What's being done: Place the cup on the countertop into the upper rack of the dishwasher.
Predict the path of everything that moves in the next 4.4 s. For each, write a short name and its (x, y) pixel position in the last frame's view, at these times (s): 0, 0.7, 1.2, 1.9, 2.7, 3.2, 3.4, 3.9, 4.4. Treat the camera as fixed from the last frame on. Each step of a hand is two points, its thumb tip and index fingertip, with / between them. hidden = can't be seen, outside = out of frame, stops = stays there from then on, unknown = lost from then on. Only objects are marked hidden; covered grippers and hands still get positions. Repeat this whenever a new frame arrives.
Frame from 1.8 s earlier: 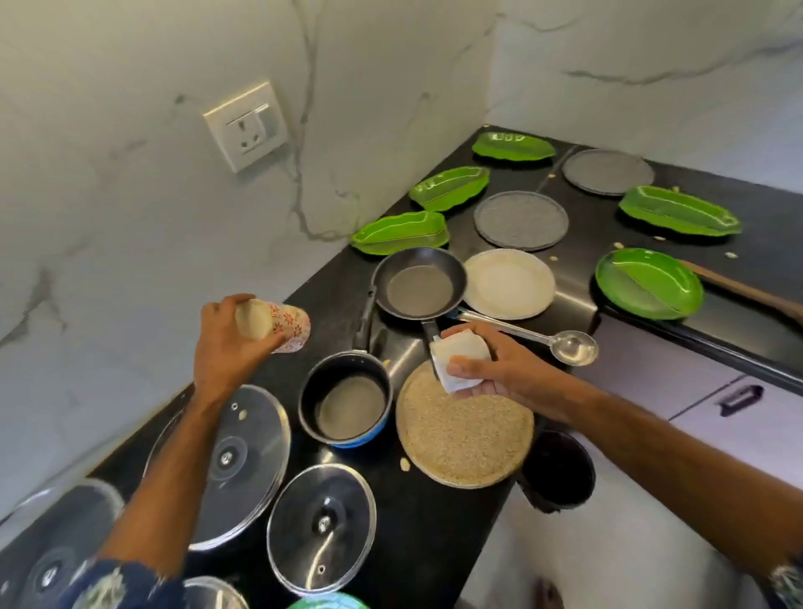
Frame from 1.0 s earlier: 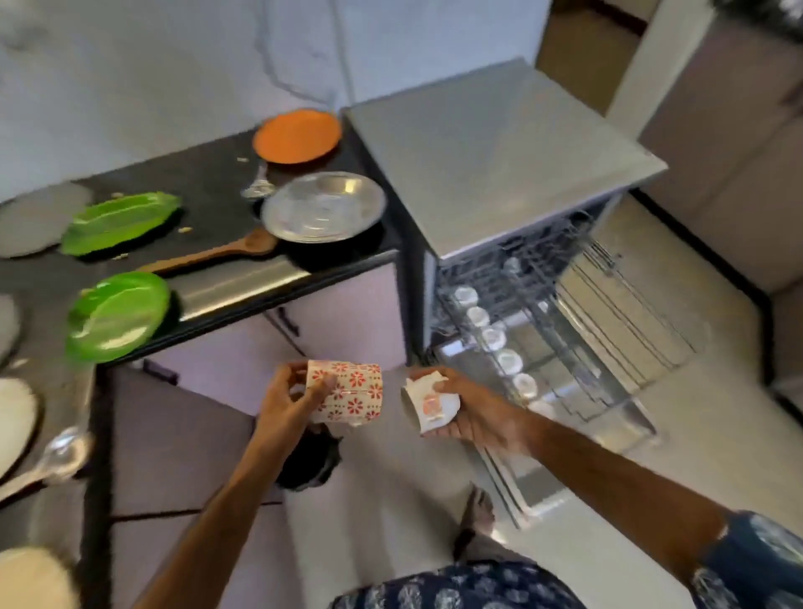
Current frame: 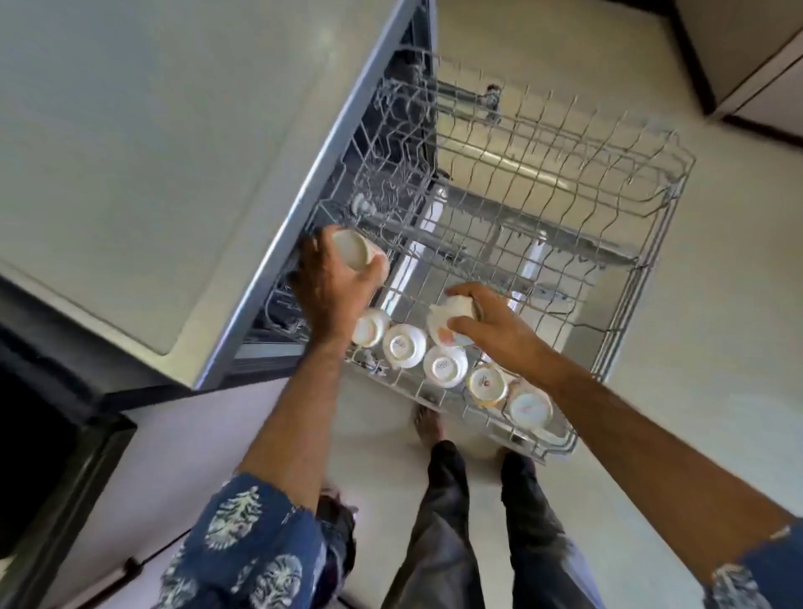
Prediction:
small white teacup: (450, 320) (429, 292) (391, 287) (402, 286) (385, 289) (391, 283) stops
left hand: (386, 258)/(342, 232) (375, 253)/(329, 228) (382, 235)/(337, 224) (383, 250)/(361, 218) (349, 255)/(349, 226) (363, 266)/(355, 233) (370, 269)/(362, 236) (410, 310)/(380, 263) (417, 513)/(328, 457)
right hand: (449, 321)/(446, 294) (422, 302)/(428, 262) (393, 311)/(383, 254) (404, 307)/(396, 253) (400, 306)/(372, 262) (387, 300)/(389, 264) (391, 305)/(391, 267) (439, 317)/(425, 266) (435, 455)/(373, 374)

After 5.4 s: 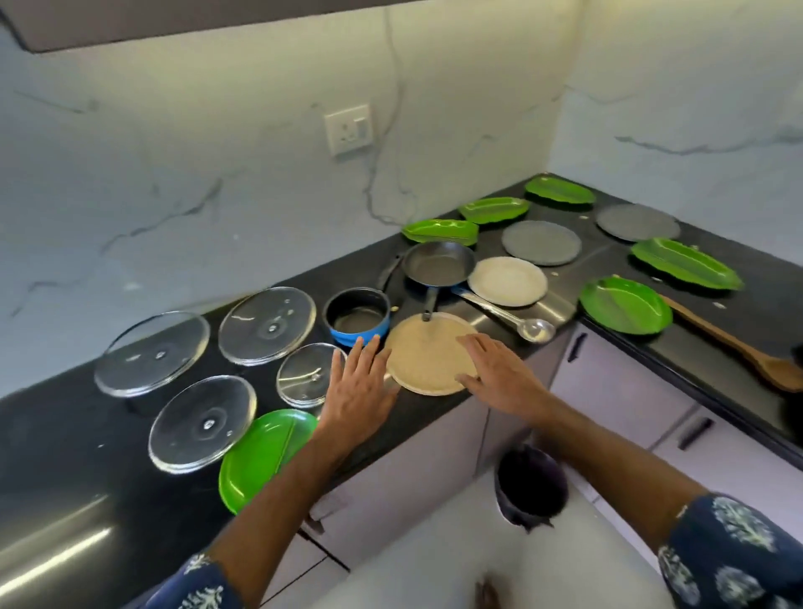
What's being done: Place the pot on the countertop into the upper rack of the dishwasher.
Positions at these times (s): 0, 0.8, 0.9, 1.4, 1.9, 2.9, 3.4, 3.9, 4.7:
blue saucepan with black handle: (358, 316) (357, 308) (356, 308) (362, 304) (469, 263) outside outside outside outside
left hand: (395, 387)/(386, 350) (334, 314)/(323, 307) (334, 312)/(323, 305) (329, 300)/(320, 284) (435, 242)/(451, 250) outside outside outside outside
right hand: (457, 378)/(459, 340) (399, 279)/(380, 265) (396, 280)/(377, 269) (393, 268)/(384, 271) (521, 294)/(525, 284) outside outside outside outside

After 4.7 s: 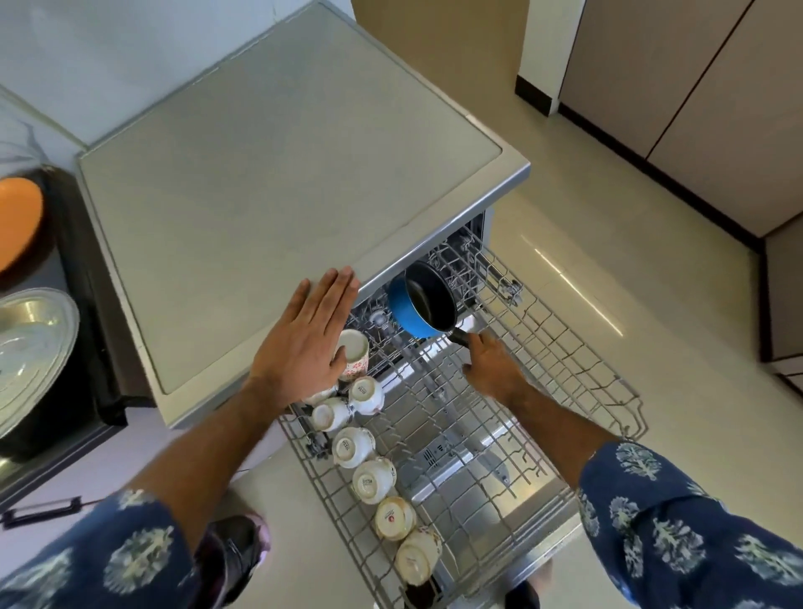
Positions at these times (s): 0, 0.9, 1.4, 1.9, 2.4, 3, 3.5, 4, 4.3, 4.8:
black frying pan with blue underside: outside outside outside outside outside outside outside outside (348, 596) (412, 431)
left hand: (345, 348)/(347, 283) outside outside outside outside outside outside outside (262, 608)/(266, 567) (317, 386)/(327, 330)
right hand: (467, 365)/(468, 334) outside outside outside outside outside outside outside outside (466, 500)/(468, 494)

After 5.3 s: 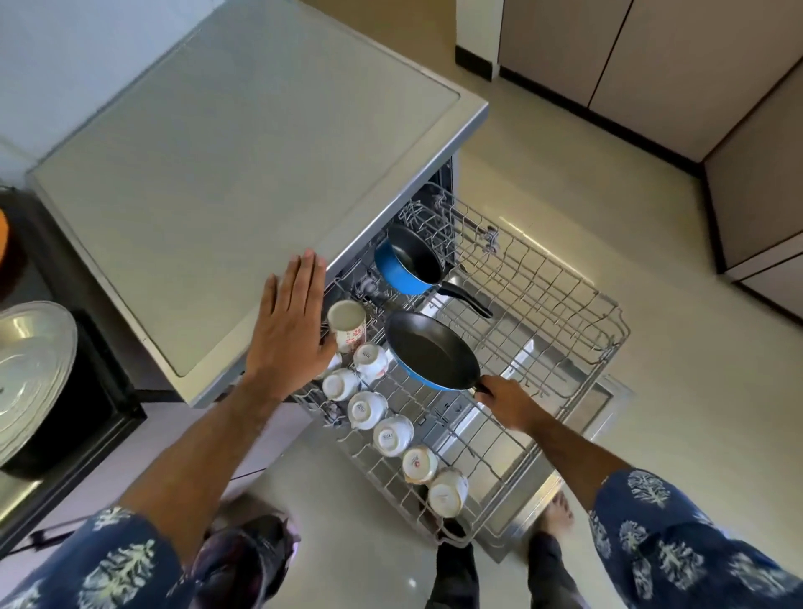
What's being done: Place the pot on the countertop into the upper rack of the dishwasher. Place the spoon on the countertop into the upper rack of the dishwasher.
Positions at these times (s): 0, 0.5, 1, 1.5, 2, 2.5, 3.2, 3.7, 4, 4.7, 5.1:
left hand: (332, 337)/(315, 261) (336, 337)/(315, 261) (335, 339)/(315, 264) (325, 475)/(278, 412) outside outside outside outside outside outside outside
right hand: (481, 392)/(481, 396) (491, 394)/(488, 380) (492, 406)/(488, 375) (414, 435)/(388, 358) outside outside outside outside outside outside outside

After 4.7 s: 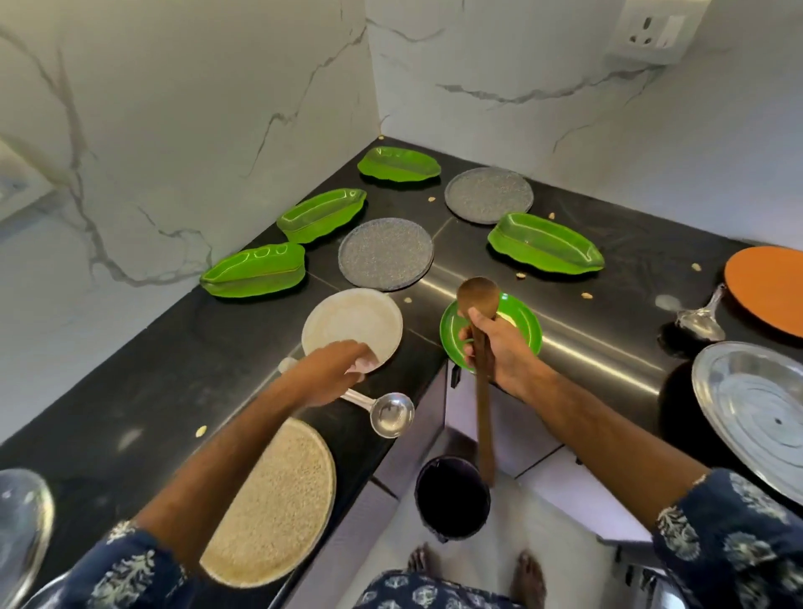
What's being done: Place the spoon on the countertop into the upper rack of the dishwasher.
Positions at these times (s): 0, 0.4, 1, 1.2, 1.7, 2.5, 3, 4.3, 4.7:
long wooden spoon: (483, 377) (490, 421) (649, 536) outside outside outside outside outside outside
long-handled steel ladle: (351, 396) (354, 404) (539, 443) (716, 599) outside outside outside outside outside
left hand: (358, 374)/(374, 363) (361, 405)/(366, 392) (551, 441)/(563, 432) (735, 605)/(764, 581) outside outside outside outside outside
right hand: (468, 312)/(462, 316) (463, 357)/(461, 362) (666, 485)/(645, 477) outside outside unknown

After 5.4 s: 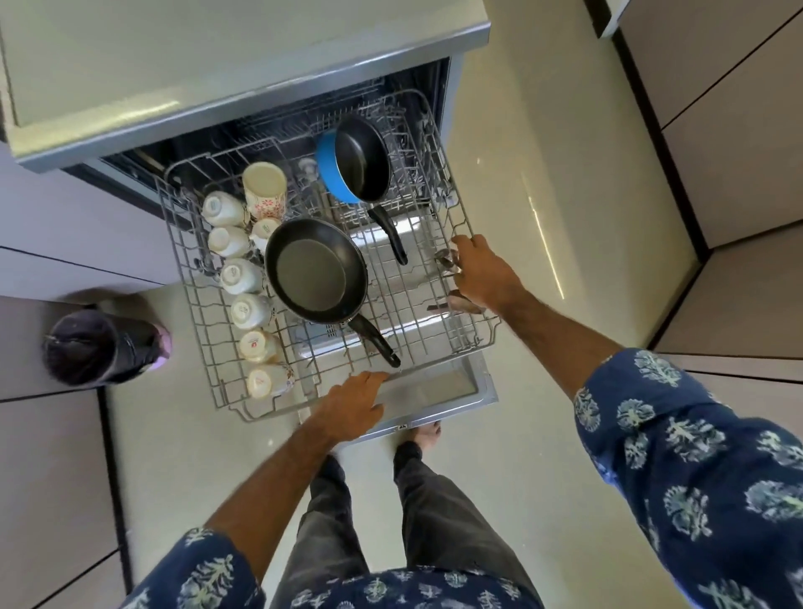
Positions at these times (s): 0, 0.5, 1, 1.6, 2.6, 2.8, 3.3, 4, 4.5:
short steel serving spoon: outside outside outside outside outside outside outside (452, 222) (444, 212)
left hand: (383, 403)/(387, 374) (201, 401)/(198, 355) outside outside outside outside outside (272, 128)/(317, 93) (275, 117)/(315, 93)
right hand: (456, 290)/(457, 250) (254, 333)/(239, 281) outside outside outside outside outside (471, 209)/(469, 198) (440, 209)/(447, 200)

